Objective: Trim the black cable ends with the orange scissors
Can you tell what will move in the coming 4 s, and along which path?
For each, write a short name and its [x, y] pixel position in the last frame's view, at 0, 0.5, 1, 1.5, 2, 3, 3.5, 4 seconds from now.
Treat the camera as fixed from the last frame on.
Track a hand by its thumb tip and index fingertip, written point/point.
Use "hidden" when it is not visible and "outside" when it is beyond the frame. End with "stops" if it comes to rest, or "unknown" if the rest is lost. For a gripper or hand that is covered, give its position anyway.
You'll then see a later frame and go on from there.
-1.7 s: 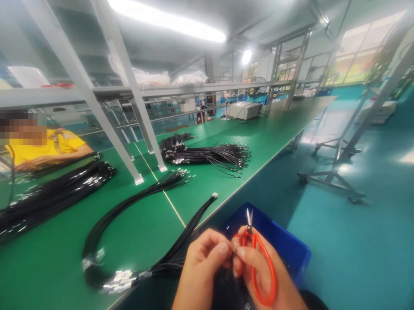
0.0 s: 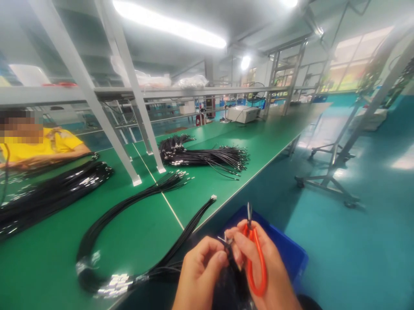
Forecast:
orange scissors: [252, 247] [251, 256] [244, 262] [237, 268] [231, 272] [237, 268] [238, 270] [251, 263]
black cable ends with metal tips: [228, 250] [228, 251] [226, 254] [219, 246] [216, 247] [219, 247] [221, 246] [225, 243]
left hand: [227, 248]/[226, 261] [227, 248]/[222, 262] [228, 251]/[222, 263] [215, 242]/[217, 251] [213, 243]/[217, 246] [216, 242]/[219, 244] [219, 243]/[223, 246] [222, 243]/[226, 247]
right hand: [233, 231]/[237, 230] [229, 239]/[240, 238] [226, 245]/[228, 242] [231, 256]/[225, 252] [214, 283]/[224, 269] [219, 280]/[231, 273] [221, 277]/[231, 270] [231, 260]/[242, 255]

